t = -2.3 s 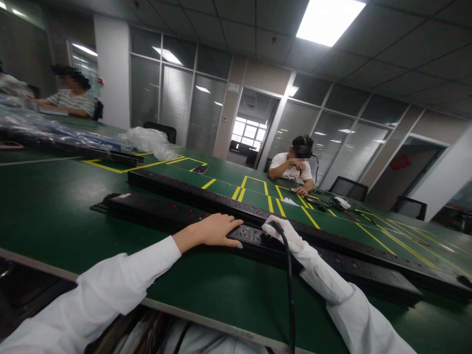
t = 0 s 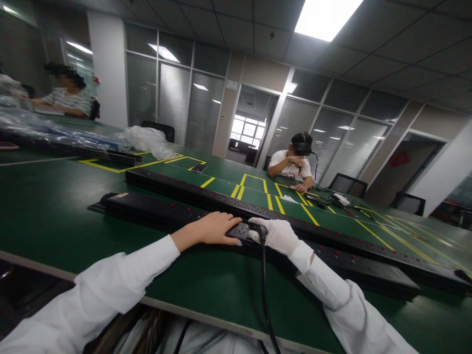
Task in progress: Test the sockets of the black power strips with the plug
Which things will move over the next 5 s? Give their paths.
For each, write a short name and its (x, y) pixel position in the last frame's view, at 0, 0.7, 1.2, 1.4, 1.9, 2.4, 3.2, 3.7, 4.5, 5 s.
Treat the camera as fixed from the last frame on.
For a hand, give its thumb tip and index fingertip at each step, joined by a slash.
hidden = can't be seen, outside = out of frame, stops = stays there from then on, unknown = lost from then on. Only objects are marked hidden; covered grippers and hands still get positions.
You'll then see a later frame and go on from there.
black plug with cable: (262, 231) (261, 232) (252, 228) (252, 228) (251, 230) (252, 231) (252, 230) stops
long black power strip: (248, 238) (248, 239) (239, 235) stops
right hand: (253, 232)/(253, 219) (252, 230)/(251, 222) (242, 226)/(246, 218) stops

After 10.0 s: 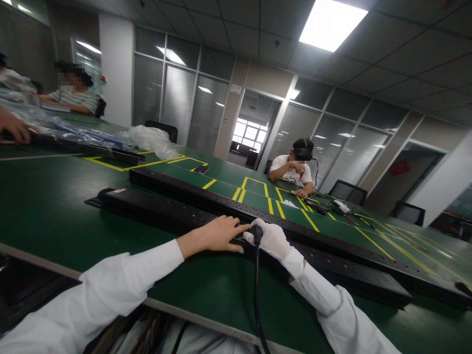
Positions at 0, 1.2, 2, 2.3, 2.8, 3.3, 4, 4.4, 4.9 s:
black plug with cable: (257, 232) (257, 231) (256, 232) (255, 232) (275, 221) (278, 226) (281, 232) (279, 233) (274, 237)
right hand: (248, 232)/(253, 227) (249, 231)/(253, 228) (249, 232)/(252, 228) (248, 232)/(251, 228) (264, 215)/(262, 225) unknown

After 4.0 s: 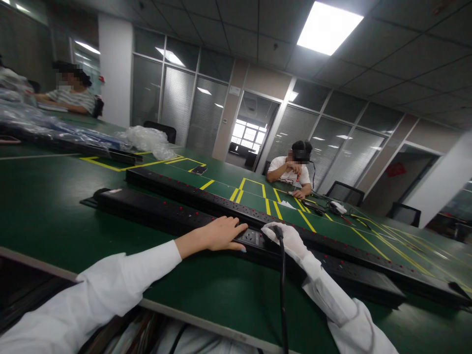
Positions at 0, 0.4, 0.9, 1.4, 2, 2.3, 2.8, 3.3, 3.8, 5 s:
black plug with cable: (277, 232) (275, 233) (270, 238) (267, 238) (254, 233) (253, 231) (252, 236) stops
long black power strip: (238, 239) (238, 240) (238, 240) (234, 239) (222, 234) (219, 234) stops
left hand: (245, 250)/(248, 226) (245, 250)/(248, 226) (245, 249)/(248, 227) (245, 249)/(248, 226) (241, 247)/(242, 225) (241, 248)/(242, 224) (241, 247)/(237, 229) stops
right hand: (266, 231)/(266, 231) (263, 232)/(260, 229) (260, 237)/(258, 230) (257, 238)/(257, 232) (244, 233)/(247, 228) (242, 235)/(247, 217) (245, 235)/(240, 221) (246, 234)/(243, 224) (245, 235)/(245, 229) (245, 237)/(245, 228)

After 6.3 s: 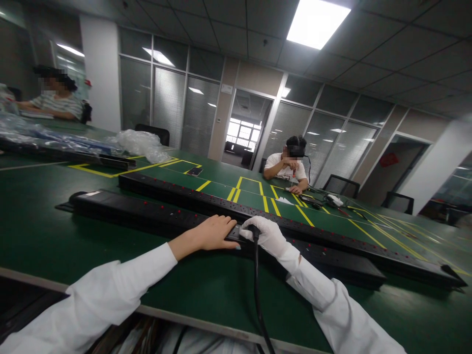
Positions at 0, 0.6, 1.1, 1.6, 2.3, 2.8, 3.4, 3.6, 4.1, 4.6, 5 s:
black plug with cable: (254, 232) (254, 233) (254, 233) (253, 231) (253, 232) (253, 233) (263, 223) (261, 224) (257, 229) (253, 232) (252, 235)
long black power strip: (213, 234) (215, 234) (215, 233) (215, 234) (215, 234) (214, 235) (202, 229) (197, 229) stops
left hand: (240, 245)/(238, 223) (240, 245)/(239, 223) (240, 246)/(238, 225) (240, 245)/(238, 224) (244, 247)/(248, 226) (243, 248)/(248, 227) (230, 246)/(240, 224) (225, 245)/(236, 222) (230, 245)/(235, 221) (243, 248)/(241, 225) (242, 247)/(242, 223)
right hand: (246, 231)/(245, 227) (246, 232)/(245, 228) (247, 233)/(243, 223) (251, 234)/(244, 218) (250, 234)/(243, 220) (250, 233)/(244, 222) (253, 222)/(254, 222) (249, 223)/(250, 224) (248, 230)/(244, 224) (245, 232)/(242, 221) (246, 235)/(243, 222)

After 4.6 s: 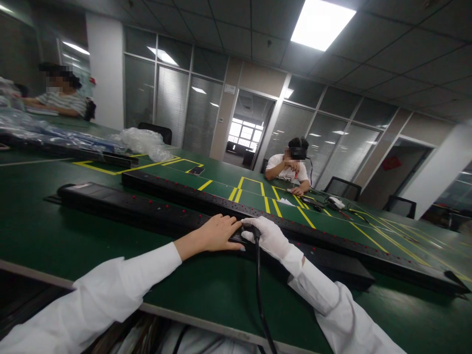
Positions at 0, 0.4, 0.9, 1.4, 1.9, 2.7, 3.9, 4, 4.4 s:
right hand: (246, 233)/(244, 221) (248, 236)/(245, 223) (248, 235)/(249, 229) stops

